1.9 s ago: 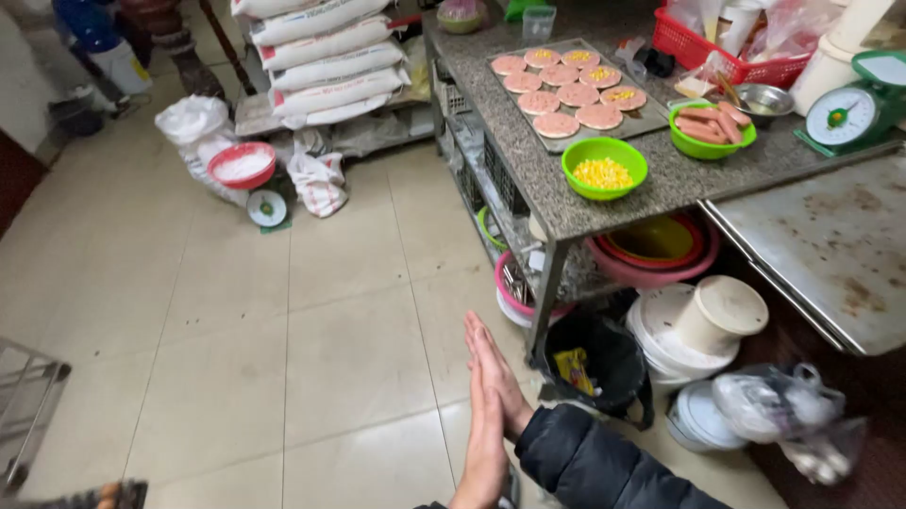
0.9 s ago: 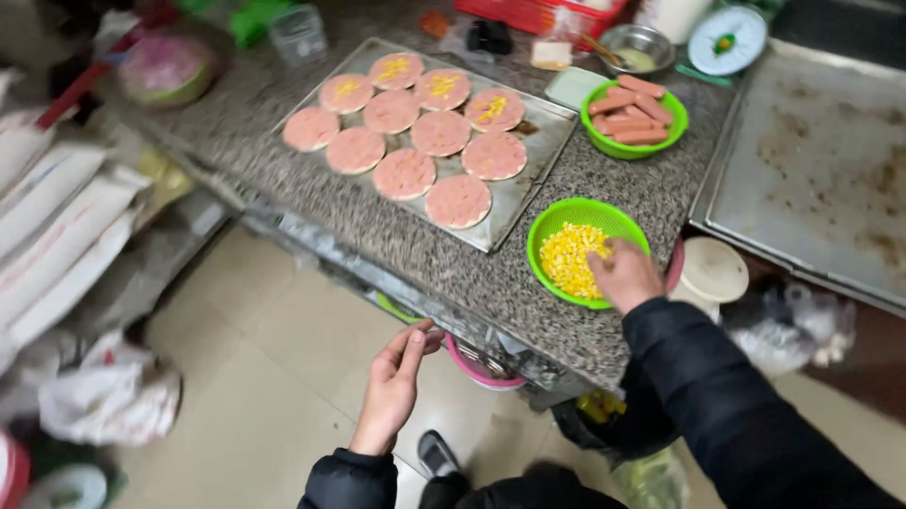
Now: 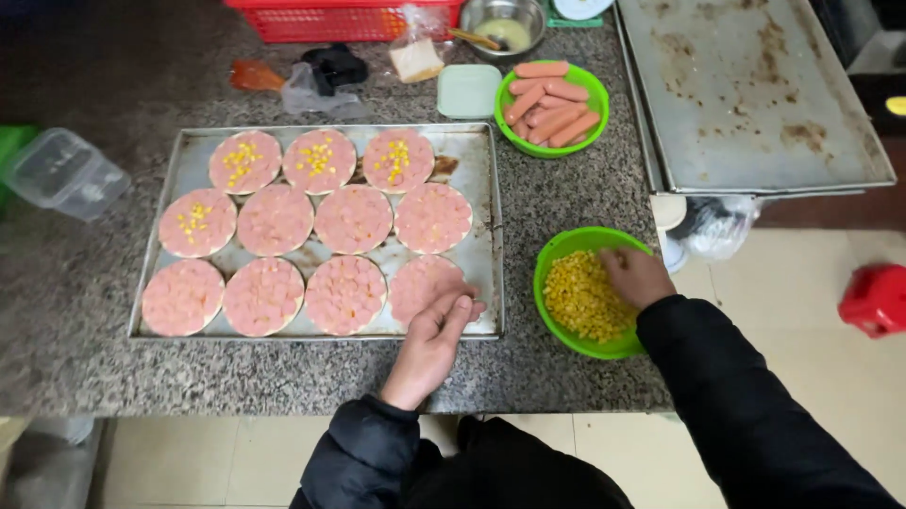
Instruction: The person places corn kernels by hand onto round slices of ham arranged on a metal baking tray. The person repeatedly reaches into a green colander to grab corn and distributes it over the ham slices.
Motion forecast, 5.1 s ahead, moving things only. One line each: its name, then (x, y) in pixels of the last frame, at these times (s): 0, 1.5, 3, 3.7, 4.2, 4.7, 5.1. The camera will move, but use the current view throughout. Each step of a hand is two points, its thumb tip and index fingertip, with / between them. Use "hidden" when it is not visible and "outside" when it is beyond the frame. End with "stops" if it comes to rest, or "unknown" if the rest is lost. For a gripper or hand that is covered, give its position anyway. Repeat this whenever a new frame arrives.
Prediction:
handful of corn kernels: (617, 271) (196, 217) (218, 204) (233, 204) (227, 244) (276, 211) (280, 216)
left hand: (468, 297)/(481, 292) (210, 221)/(213, 206) (168, 202)/(185, 196) (157, 211)/(169, 202) (226, 242)/(226, 240) (282, 214)/(286, 191) (275, 203)/(283, 202)
right hand: (603, 254)/(610, 265) (174, 210)/(196, 213) (228, 216)/(239, 218) (231, 196)/(234, 207) (217, 237)/(222, 241) (280, 212)/(280, 214) (300, 208)/(304, 204)

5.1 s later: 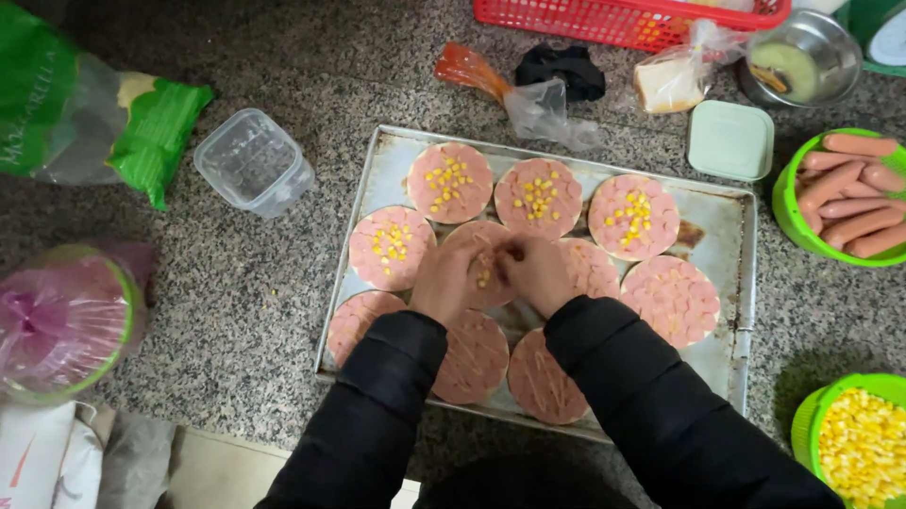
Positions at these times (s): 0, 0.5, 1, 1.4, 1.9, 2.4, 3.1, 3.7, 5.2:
handful of corn kernels: hidden hidden hidden hidden hidden hidden (899, 463) (572, 333) (487, 265)
left hand: (487, 255)/(491, 253) (478, 252)/(481, 251) (475, 261)/(479, 253) (468, 252)/(479, 240) (620, 338)/(625, 337) (731, 412)/(731, 398) (710, 422)/(708, 408) (568, 341)/(568, 311) (457, 251)/(465, 239)
right hand: (498, 255)/(496, 247) (512, 258)/(491, 245) (500, 256)/(489, 254) (532, 251)/(511, 236) (740, 348)/(732, 334) (800, 414)/(841, 422) outside/(892, 443) (556, 296)/(549, 303) (499, 260)/(498, 254)

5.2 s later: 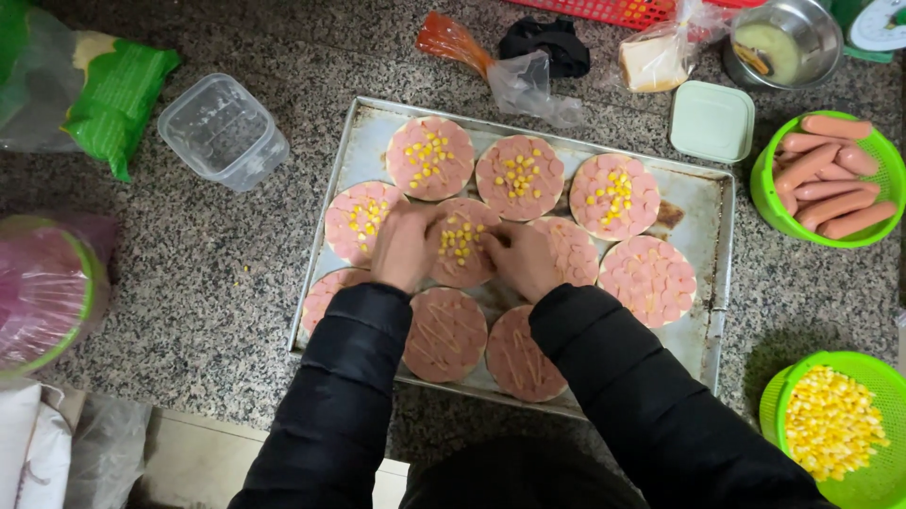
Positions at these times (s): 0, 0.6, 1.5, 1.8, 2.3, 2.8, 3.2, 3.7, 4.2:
left hand: (440, 226)/(449, 215) (438, 228)/(457, 210) (439, 247)/(442, 244) (446, 247)/(452, 245) (500, 254)/(500, 248) (522, 251)/(522, 245) (534, 239)/(530, 228) (563, 252)/(575, 242) (767, 395)/(754, 384)
right hand: (483, 237)/(482, 231) (497, 245)/(493, 242) (493, 254)/(488, 250) (535, 246)/(520, 241) (583, 262)/(566, 239) (638, 291)/(627, 270) (670, 337)/(653, 318) (740, 372)/(726, 352) (760, 391)/(800, 397)

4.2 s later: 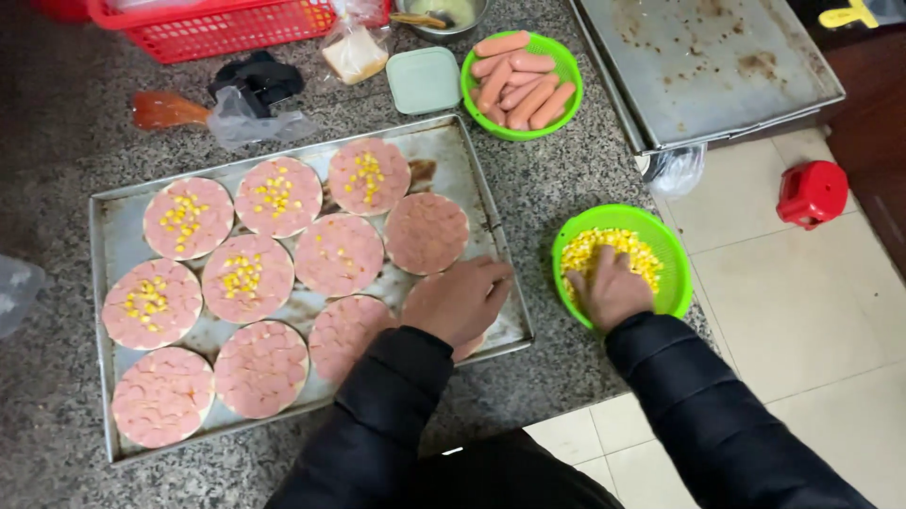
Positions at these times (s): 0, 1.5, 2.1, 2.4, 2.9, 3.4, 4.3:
handful of corn kernels: hidden (632, 262) (365, 260) (341, 254) (348, 249) (342, 254) (335, 251)
left hand: (508, 277)/(513, 273) (491, 303)/(495, 290) (377, 271)/(374, 243) (348, 258)/(347, 243) (337, 239)/(346, 231) (334, 260)/(338, 256) (315, 260)/(322, 254)
right hand: (569, 275)/(602, 263) (628, 232)/(616, 250) (355, 249)/(356, 260) (353, 257)/(360, 255) (363, 240)/(357, 234) (359, 247)/(350, 241) (360, 234)/(360, 236)

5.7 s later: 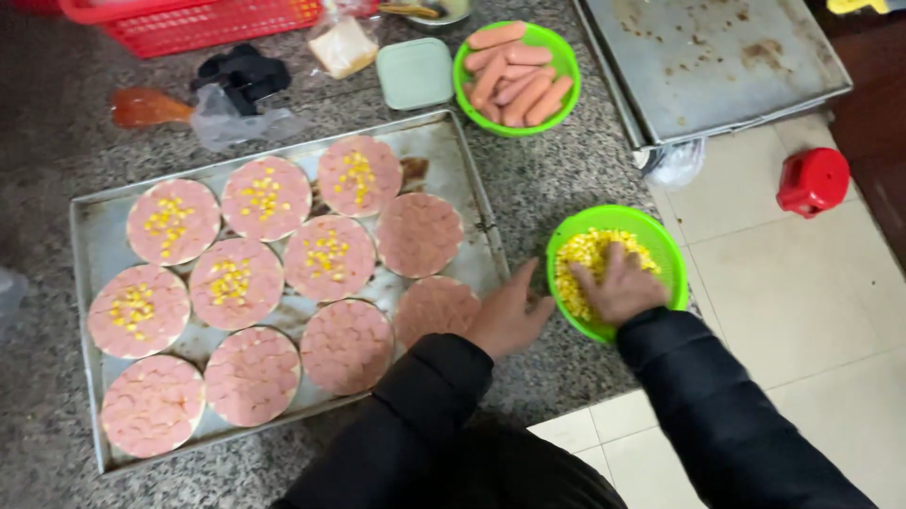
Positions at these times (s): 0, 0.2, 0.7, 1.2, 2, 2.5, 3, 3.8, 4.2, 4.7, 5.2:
handful of corn kernels: hidden hidden (621, 266) (609, 267) (419, 233) (420, 236) (417, 231) stops
left hand: (552, 297)/(536, 259) (564, 291)/(540, 258) (575, 288)/(546, 254) (551, 268)/(546, 250) (427, 233)/(430, 214) (418, 231)/(417, 226) (404, 234)/(410, 230) (412, 235)/(417, 221) (420, 227)/(425, 216) (413, 236)/(417, 223) (390, 238)/(387, 211)
right hand: (573, 266)/(613, 261) (559, 274)/(582, 269) (615, 243)/(601, 245) (598, 227)/(593, 251) (428, 228)/(428, 236) (427, 224)/(429, 219) (442, 228)/(431, 222) (436, 228)/(422, 221) (418, 237)/(416, 226) (446, 220)/(440, 215) (458, 215)/(447, 207)

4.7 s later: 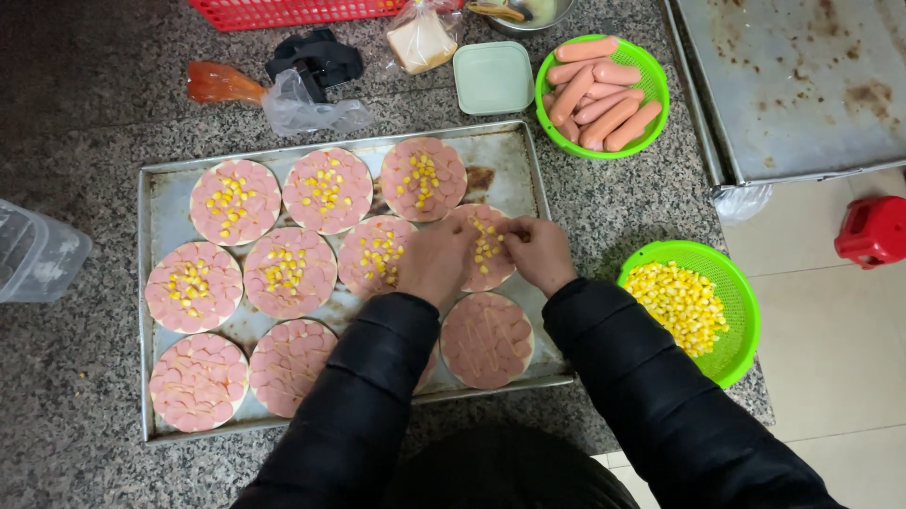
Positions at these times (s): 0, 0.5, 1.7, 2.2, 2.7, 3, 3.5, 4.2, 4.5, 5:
green colander of corn: (689, 311) (689, 311) (689, 311) (689, 311) (689, 311) (689, 311) (689, 311) (663, 307) (670, 310) (671, 309)
handful of corn kernels: hidden hidden hidden hidden hidden hidden hidden hidden (650, 303) (681, 304)
left hand: (472, 249)/(476, 236) (447, 248)/(447, 219) (470, 262)/(484, 247) (588, 258)/(608, 248) (765, 311)/(766, 305) (887, 335)/(886, 338) (831, 311)/(855, 286) (607, 328)/(584, 283) (611, 320)/(592, 277) (590, 337)/(581, 306)
right hand: (506, 236)/(499, 229) (519, 233)/(507, 222) (565, 227)/(547, 238) (729, 319)/(714, 316) (765, 394)/(743, 382) (821, 495)/(794, 476) (805, 446)/(781, 429) (623, 315)/(638, 286) (644, 280)/(635, 302) (684, 277)/(670, 288)

